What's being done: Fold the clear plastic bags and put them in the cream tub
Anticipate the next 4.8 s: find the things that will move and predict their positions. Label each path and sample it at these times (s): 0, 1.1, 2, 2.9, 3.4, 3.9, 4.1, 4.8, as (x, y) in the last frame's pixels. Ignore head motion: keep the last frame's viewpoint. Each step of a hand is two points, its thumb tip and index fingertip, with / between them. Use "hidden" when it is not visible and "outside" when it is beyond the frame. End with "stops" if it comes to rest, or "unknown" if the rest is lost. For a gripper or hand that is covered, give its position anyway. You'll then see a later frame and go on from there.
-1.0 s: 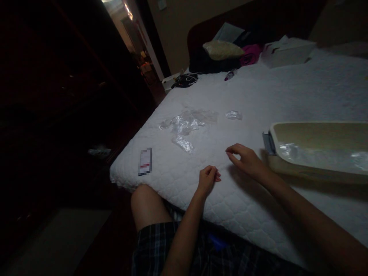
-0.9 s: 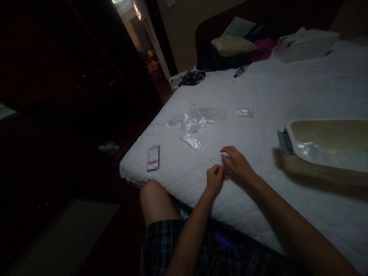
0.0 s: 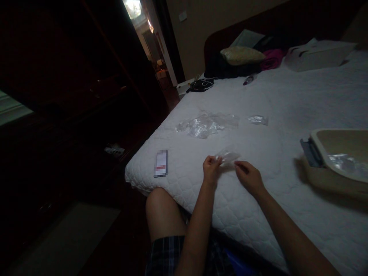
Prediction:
clear plastic glove-shaped bag: (228, 159) (232, 175) (233, 179) (239, 176) (237, 169) (235, 173) (235, 174) (239, 183)
left hand: (220, 158)/(217, 160) (211, 161)/(217, 162) (213, 161)/(220, 164) (244, 178)/(239, 176) (231, 169)/(227, 171) (213, 163)/(218, 165) (213, 165)/(218, 167) (217, 163)/(220, 164)
right hand: (238, 166)/(236, 164) (246, 182)/(244, 185) (233, 175)/(233, 177) (241, 170)/(242, 175) (248, 169)/(250, 172) (251, 170)/(256, 175) (247, 171)/(254, 178) (242, 173)/(241, 171)

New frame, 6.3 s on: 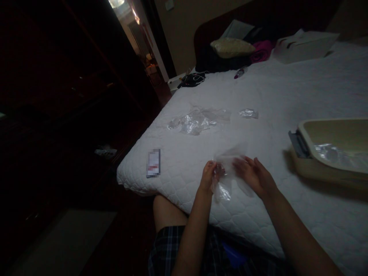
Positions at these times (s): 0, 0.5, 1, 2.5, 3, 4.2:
clear plastic glove-shaped bag: (231, 173) (231, 172) (235, 176) (228, 187) (235, 182) (230, 176)
left hand: (217, 162)/(215, 165) (220, 164)/(217, 164) (209, 162)/(213, 163) (211, 163)/(216, 159) (214, 152)/(219, 150) (199, 173)/(200, 167)
right hand: (253, 157)/(243, 158) (239, 163)/(238, 162) (252, 168)/(248, 162) (241, 161)/(238, 158) (245, 152)/(243, 151) (246, 159)/(248, 157)

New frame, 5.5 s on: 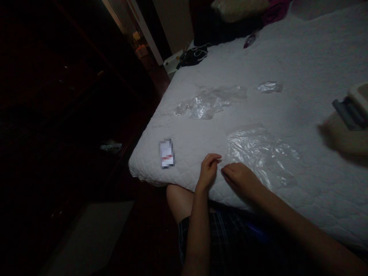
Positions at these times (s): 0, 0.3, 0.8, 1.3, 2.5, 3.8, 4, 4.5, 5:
left hand: (216, 162)/(222, 158) (218, 165)/(228, 160) (226, 161)/(227, 159) (229, 156)/(226, 157) (228, 158)/(229, 153) (231, 169)/(236, 166) (231, 169)/(235, 166) (235, 170)/(237, 164) (234, 169)/(236, 163)
right hand: (226, 173)/(224, 175) (229, 168)/(227, 171) (238, 158)/(236, 158) (244, 155)/(241, 152) (242, 155)/(237, 154) (248, 161)/(242, 160) (246, 154)/(242, 153) (243, 148)/(239, 145) (241, 147)/(239, 149)

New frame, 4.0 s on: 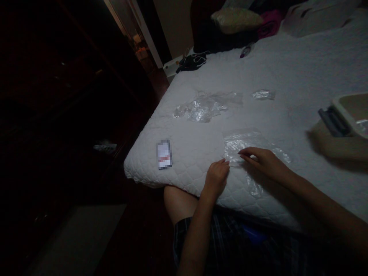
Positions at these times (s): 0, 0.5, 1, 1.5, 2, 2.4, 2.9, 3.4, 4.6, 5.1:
left hand: (228, 170)/(232, 167) (231, 171)/(233, 166) (230, 170)/(232, 165) (233, 173)/(236, 168) (238, 176)/(242, 169) (238, 176)/(243, 170) (240, 176)/(243, 170) stops
right hand: (242, 156)/(238, 155) (239, 151)/(235, 148) (238, 150)/(235, 152) (260, 168)/(252, 165) (263, 181)/(252, 179) (260, 174)/(251, 171) (257, 174)/(252, 173) (252, 161)/(249, 156) (241, 155)/(239, 157) (267, 158)/(260, 153)

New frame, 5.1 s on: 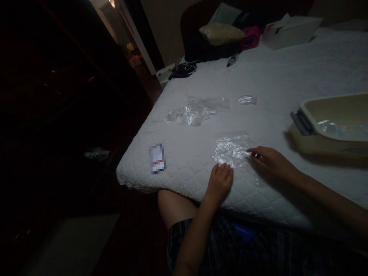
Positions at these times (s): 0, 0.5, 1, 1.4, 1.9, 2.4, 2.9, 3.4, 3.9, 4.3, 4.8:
left hand: (231, 176)/(233, 171) (241, 174)/(243, 169) (241, 175)/(243, 170) (241, 175)/(244, 170) (242, 176)/(244, 171) (242, 176)/(245, 171) (242, 176)/(244, 171) (242, 176)/(246, 171) (243, 176)/(245, 171) (261, 177)/(263, 172) (280, 165)/(276, 163)
right hand: (251, 157)/(245, 153) (260, 171)/(253, 167) (262, 172)/(252, 167) (264, 172)/(253, 170) (268, 174)/(255, 171) (254, 162)/(250, 154) (248, 162)/(245, 159) (245, 165)/(240, 161) (250, 164)/(243, 160) (284, 151)/(279, 148) (284, 149)/(282, 146)

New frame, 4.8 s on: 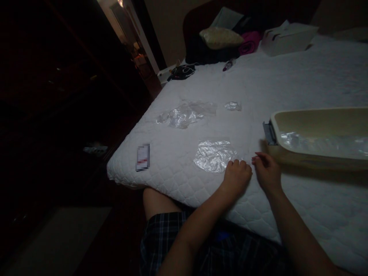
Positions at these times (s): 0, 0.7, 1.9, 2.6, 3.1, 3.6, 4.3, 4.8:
left hand: (250, 171)/(247, 170) (241, 159)/(241, 159) (219, 162)/(221, 158) (201, 147)/(201, 148) (201, 148)/(203, 147) (200, 149)/(203, 148) (200, 150)/(200, 143) (200, 152)/(199, 157)
right hand: (255, 157)/(255, 153) (251, 161)/(249, 157) (239, 166)/(236, 160) (232, 147)/(233, 150) (232, 149)/(233, 148) (233, 149)/(234, 149) (233, 149)/(236, 145) (230, 158)/(234, 163)

